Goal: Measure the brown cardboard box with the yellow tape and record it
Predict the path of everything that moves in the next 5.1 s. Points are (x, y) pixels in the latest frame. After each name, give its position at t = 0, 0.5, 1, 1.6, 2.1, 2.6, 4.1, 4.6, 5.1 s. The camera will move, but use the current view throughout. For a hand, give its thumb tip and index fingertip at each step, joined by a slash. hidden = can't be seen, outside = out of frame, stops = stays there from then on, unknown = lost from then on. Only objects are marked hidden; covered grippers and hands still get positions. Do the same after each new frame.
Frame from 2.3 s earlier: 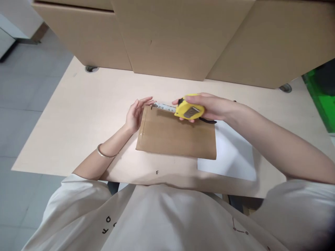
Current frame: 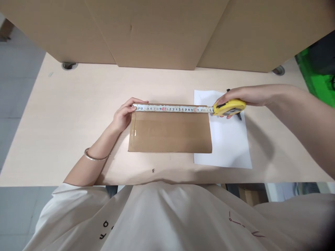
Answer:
brown cardboard box: (171, 129) (171, 129) (171, 129) (171, 129) (170, 128) (162, 130) (172, 137) stops
yellow tape measure: (229, 107) (228, 108) (228, 108) (232, 110) (236, 138) (192, 89) hidden hidden hidden
left hand: (137, 107)/(144, 104) (137, 107)/(143, 104) (137, 107)/(144, 104) (128, 106)/(142, 100) (133, 136)/(136, 102) (154, 164)/(144, 138) (146, 96)/(153, 92) (152, 97)/(156, 93) (153, 97)/(158, 94)
right hand: (216, 102)/(215, 114) (215, 102)/(216, 114) (211, 103)/(215, 113) (218, 104)/(217, 112) (231, 122)/(217, 128) (177, 83)/(180, 89) unknown

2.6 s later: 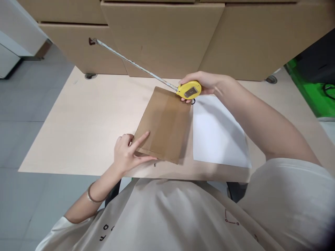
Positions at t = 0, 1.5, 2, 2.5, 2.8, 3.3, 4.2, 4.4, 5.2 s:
brown cardboard box: (164, 125) (173, 133) (173, 133) (173, 133) (173, 133) (173, 133) (173, 133) (173, 133) (178, 130)
yellow tape measure: (189, 91) hidden hidden hidden (216, 104) (208, 102) (212, 105) (213, 117) (211, 136)
left hand: (156, 157)/(148, 132) (152, 98)/(157, 96) (156, 98)/(160, 96) (157, 98)/(162, 96) (157, 99)/(161, 97) (157, 100)/(162, 98) (143, 100)/(144, 94) (145, 116)/(147, 114) (157, 125)/(161, 114)

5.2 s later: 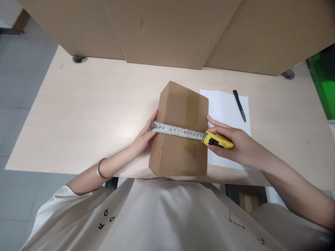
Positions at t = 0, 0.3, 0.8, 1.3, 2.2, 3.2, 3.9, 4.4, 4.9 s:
brown cardboard box: (181, 130) (171, 129) (182, 131) (186, 131) (186, 131) (186, 131) (186, 131) (158, 128) (163, 129)
yellow tape measure: (218, 140) (206, 141) (239, 128) (269, 90) hidden (228, 75) (230, 77) (216, 117) (204, 128)
left hand: (159, 125)/(162, 111) (168, 131)/(176, 112) (186, 134)/(170, 95) (160, 80)/(165, 71) (180, 70)/(184, 74) (180, 70)/(184, 75) (173, 75)/(172, 67) (147, 96)/(153, 92) unknown
right hand: (207, 147)/(206, 141) (197, 142)/(192, 136) (227, 126)/(216, 124) (240, 80)/(241, 91) unknown

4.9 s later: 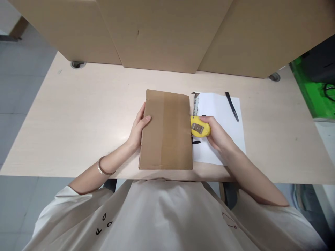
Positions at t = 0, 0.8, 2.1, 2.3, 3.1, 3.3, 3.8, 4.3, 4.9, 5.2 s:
brown cardboard box: (160, 130) (167, 131) stops
black pen: (232, 106) (232, 106) (241, 94) (231, 102) (230, 96) (228, 97) (228, 98) (230, 97) stops
right hand: (197, 117)/(192, 121) (196, 114)/(194, 123) (204, 97)/(213, 103) (198, 104)/(209, 104) (200, 103)/(210, 106) (202, 104)/(209, 107) (204, 104)/(211, 106) stops

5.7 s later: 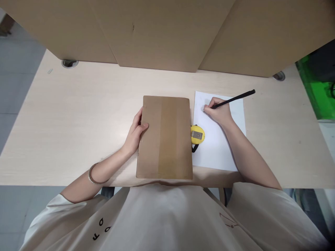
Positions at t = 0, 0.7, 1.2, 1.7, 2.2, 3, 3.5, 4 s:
yellow tape measure: (197, 135) (197, 135) (197, 135) (197, 135) (197, 135) (197, 134) (214, 116) (204, 94)
black pen: (231, 100) (234, 98) (231, 99) (232, 89) (213, 104) (208, 106) stops
left hand: (148, 124)/(146, 108) (148, 124)/(146, 107) (147, 124)/(146, 108) (148, 124)/(146, 108) (147, 123)/(146, 107) (147, 123)/(147, 107) (136, 136)/(135, 113) unknown
right hand: (205, 108)/(212, 109) (206, 108)/(214, 109) (205, 109)/(212, 110) (207, 101)/(215, 108) (205, 112)/(219, 119) (190, 140)/(196, 130) (204, 122)/(205, 112) (200, 95)/(194, 90)

